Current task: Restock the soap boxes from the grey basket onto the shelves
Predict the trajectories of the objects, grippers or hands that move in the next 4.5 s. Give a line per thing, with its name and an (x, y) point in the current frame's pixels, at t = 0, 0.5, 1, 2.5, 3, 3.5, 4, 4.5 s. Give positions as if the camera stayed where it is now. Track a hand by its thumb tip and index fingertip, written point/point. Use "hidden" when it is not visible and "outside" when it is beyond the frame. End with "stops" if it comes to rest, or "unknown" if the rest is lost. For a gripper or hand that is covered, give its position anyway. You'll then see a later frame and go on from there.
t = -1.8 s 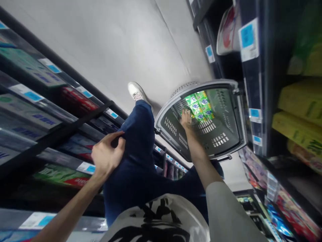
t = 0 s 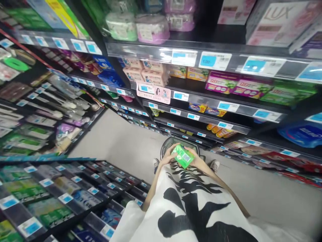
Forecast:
green soap box: (183, 156) (182, 148) (181, 148) (186, 150) (187, 149) (182, 147) (185, 146) (184, 142)
right hand: (184, 147)/(177, 152) (186, 145)/(182, 142) (183, 155)/(184, 142) (188, 161)/(187, 136) (187, 157)/(185, 136) (186, 148)/(186, 141) (185, 146)/(184, 141) (179, 144)/(179, 144)

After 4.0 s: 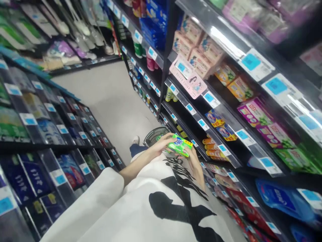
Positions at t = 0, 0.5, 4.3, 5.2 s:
green soap box: (180, 145) (179, 141) (173, 73) (173, 73)
left hand: (178, 140)/(176, 138) (168, 137)/(171, 132) (142, 156)/(138, 157) (140, 148)/(137, 147)
right hand: (184, 147)/(184, 141) (178, 141)/(177, 141) unknown

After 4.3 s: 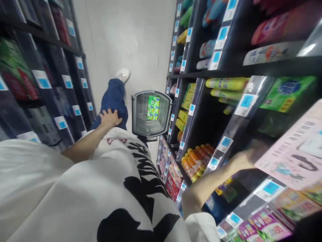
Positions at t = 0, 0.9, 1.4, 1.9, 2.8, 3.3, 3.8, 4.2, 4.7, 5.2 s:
green soap box: (151, 100) (151, 100) (148, 100) (145, 101) (145, 118) (155, 123) (172, 175) (161, 169) (141, 148) (128, 150)
left hand: (121, 118)/(115, 113) (125, 102)/(121, 95) (123, 97)/(124, 93) (122, 99)/(121, 97) (127, 94)/(129, 92) unknown

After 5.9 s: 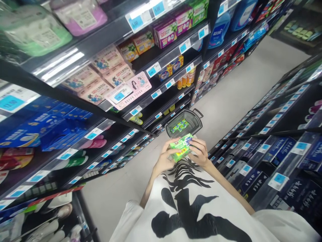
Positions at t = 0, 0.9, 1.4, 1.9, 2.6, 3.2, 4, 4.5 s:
green soap box: (182, 147) (190, 135) (183, 138) (170, 139) (172, 146) (180, 136) (177, 140) (181, 145)
left hand: (180, 156)/(181, 151) (185, 150)/(190, 142) (182, 150)/(180, 141) (168, 142)/(165, 138) (172, 158)/(165, 142) (171, 153)/(167, 130) (171, 143)/(169, 131) (180, 153)/(178, 141)
right hand: (187, 152)/(187, 147) (196, 134)/(183, 136) (187, 139)/(178, 141) (179, 139)/(185, 147) (176, 148)/(174, 136) (184, 132)/(179, 139) (180, 143)/(184, 131) (183, 149)/(186, 140)

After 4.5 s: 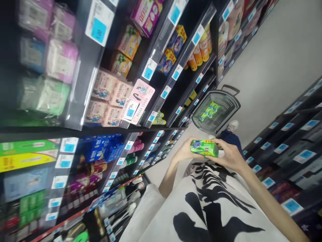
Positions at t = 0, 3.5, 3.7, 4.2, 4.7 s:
pink advertising card: (138, 101) hidden hidden (143, 105) (142, 105)
left hand: (205, 159)/(200, 143) (147, 105)/(142, 102) (142, 106)/(138, 103) (148, 105)/(146, 105) (150, 109)/(145, 107)
right hand: (208, 154)/(210, 141) (220, 132)/(219, 133) (218, 133)/(217, 133) (220, 136)/(219, 136) (220, 139)/(218, 139)

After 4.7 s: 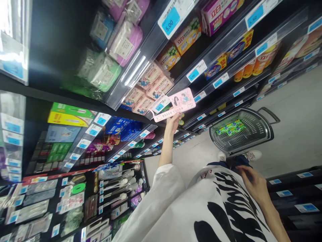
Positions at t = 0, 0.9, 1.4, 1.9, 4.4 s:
green soap box: (222, 131) (222, 131) (222, 131) (222, 131) (247, 134)
pink advertising card: (174, 105) (170, 99) (170, 99) (170, 99) hidden
left hand: (179, 111)/(175, 107) (186, 110)/(186, 106) unknown
right hand: (240, 170)/(237, 168) (242, 171)/(240, 169) (242, 176)/(240, 172) (241, 184)/(239, 181) (255, 174)/(251, 172)

